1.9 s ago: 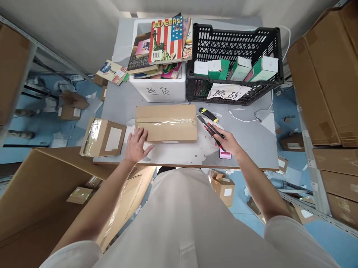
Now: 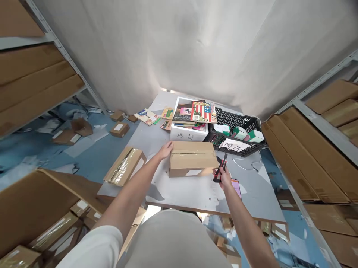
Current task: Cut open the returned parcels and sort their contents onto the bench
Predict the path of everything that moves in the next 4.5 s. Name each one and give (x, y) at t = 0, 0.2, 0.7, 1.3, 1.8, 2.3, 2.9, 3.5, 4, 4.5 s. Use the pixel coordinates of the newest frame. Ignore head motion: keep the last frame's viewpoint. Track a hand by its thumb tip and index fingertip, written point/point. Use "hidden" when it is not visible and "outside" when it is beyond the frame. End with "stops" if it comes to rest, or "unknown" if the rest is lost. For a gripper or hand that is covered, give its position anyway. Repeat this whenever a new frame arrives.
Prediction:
long taped cardboard box: (193, 159) (192, 160) (193, 168) (190, 169) (183, 166) (182, 164) (182, 165) (183, 166) (181, 168) (187, 173)
red and black utility knife: (220, 169) (221, 167) (217, 194) (207, 202) (214, 167) (216, 180) (218, 183) (221, 198) (210, 188) (217, 172)
left hand: (172, 144)/(172, 142) (170, 152)/(171, 151) (175, 179)/(174, 176) (191, 147)/(189, 141) (157, 167)/(155, 165) (177, 180)/(172, 158) (176, 180)/(171, 158) (178, 177)/(172, 158) (161, 177)/(158, 167) (164, 165)/(163, 162)
right hand: (220, 165)/(221, 166) (218, 162)/(218, 164) (215, 192)/(214, 191) (211, 198)/(203, 195) (215, 165)/(213, 162) (214, 181)/(216, 171) (214, 183)/(213, 173) (218, 197)/(219, 185) (209, 187)/(210, 187) (216, 169)/(216, 167)

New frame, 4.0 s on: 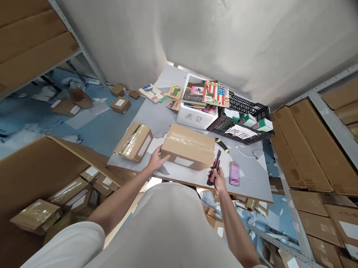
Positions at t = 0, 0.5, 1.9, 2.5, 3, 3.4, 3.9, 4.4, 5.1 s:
long taped cardboard box: (189, 148) (194, 153) (192, 149) (194, 156) (195, 145) stops
red and black utility knife: (214, 168) (223, 155) (213, 171) (224, 158) (200, 139) (189, 139) (234, 155) (231, 163) (231, 168)
left hand: (169, 155)/(165, 145) (172, 144)/(171, 141) (168, 161)/(167, 154) (174, 147)/(171, 149) (182, 156)/(183, 148) (182, 156)/(183, 148) (182, 156)/(182, 148) (188, 157)/(184, 136) (189, 158)/(183, 136)
right hand: (214, 167)/(214, 168) (223, 153)/(222, 151) (207, 169)/(212, 168) (218, 156)/(220, 160) (205, 146)/(201, 136) (194, 143)/(184, 138) (245, 161)/(231, 154) (229, 166)/(229, 157) (228, 172)/(226, 160)

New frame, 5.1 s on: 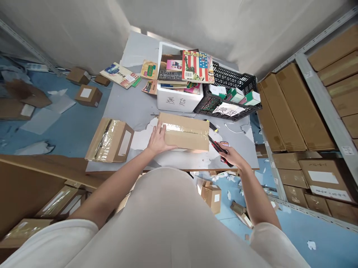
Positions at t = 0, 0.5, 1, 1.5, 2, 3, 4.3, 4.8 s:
red and black utility knife: (220, 150) (234, 164) (209, 150) (203, 141) (192, 170) (216, 149) (214, 152) (207, 150)
left hand: (176, 148)/(165, 126) (176, 147)/(165, 124) (161, 114)/(162, 115) (160, 151)/(157, 150) (181, 109)/(181, 105) (169, 151)/(161, 135) stops
right hand: (217, 155)/(215, 143) (230, 167)/(232, 155) (207, 148)/(210, 146) (200, 141)/(203, 139) (196, 166)/(192, 165) (213, 150)/(215, 141) (213, 154)/(212, 143) (211, 162)/(208, 149)

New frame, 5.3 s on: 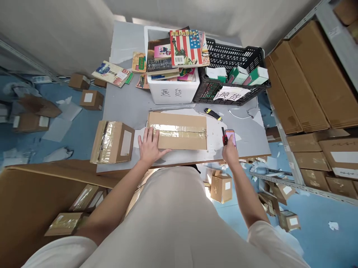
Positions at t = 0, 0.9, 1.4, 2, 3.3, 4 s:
red and black utility knife: (225, 139) (210, 146) stops
left hand: (171, 148)/(158, 130) (170, 153)/(167, 140) (149, 112)/(151, 103) (155, 116)/(156, 107) (163, 141)/(161, 142) (153, 149)/(157, 114)
right hand: (226, 146)/(230, 135) (201, 111)/(202, 105) (204, 114)/(203, 103) (199, 151)/(195, 143) (201, 156)/(196, 152) (200, 158)/(196, 153)

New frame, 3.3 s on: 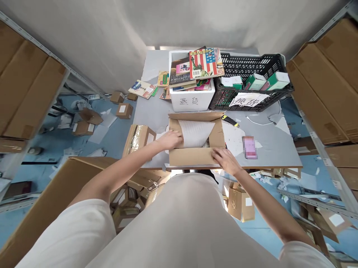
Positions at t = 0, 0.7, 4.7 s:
long taped cardboard box: (196, 141) (195, 138) (208, 118)
white foam wrapping sheet: (195, 134) (195, 134) (166, 85)
left hand: (180, 142)/(179, 144) (171, 149)/(176, 119) (153, 95)/(150, 80)

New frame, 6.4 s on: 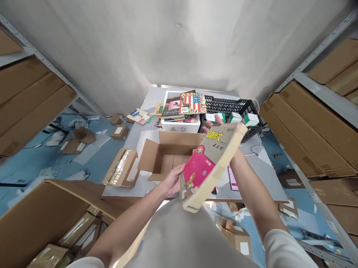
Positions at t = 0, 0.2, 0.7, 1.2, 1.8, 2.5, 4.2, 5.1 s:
long taped cardboard box: (171, 159) (171, 159) (171, 159) (171, 159) (171, 159) (171, 159) (175, 156) (180, 156)
pink and white paperback book: (210, 164) (197, 147) (198, 147) (197, 156) (197, 151) (192, 127) (191, 100) (191, 100)
left hand: (187, 165)/(194, 167) (175, 159)/(193, 160) (180, 165)/(182, 159) (187, 169)/(194, 171) (178, 167)/(181, 163) (178, 147)/(179, 142) (152, 160)/(146, 153) (154, 159)/(154, 158)
right hand: (229, 126)/(212, 124) (221, 121)/(217, 124) (218, 119)/(218, 122) unknown

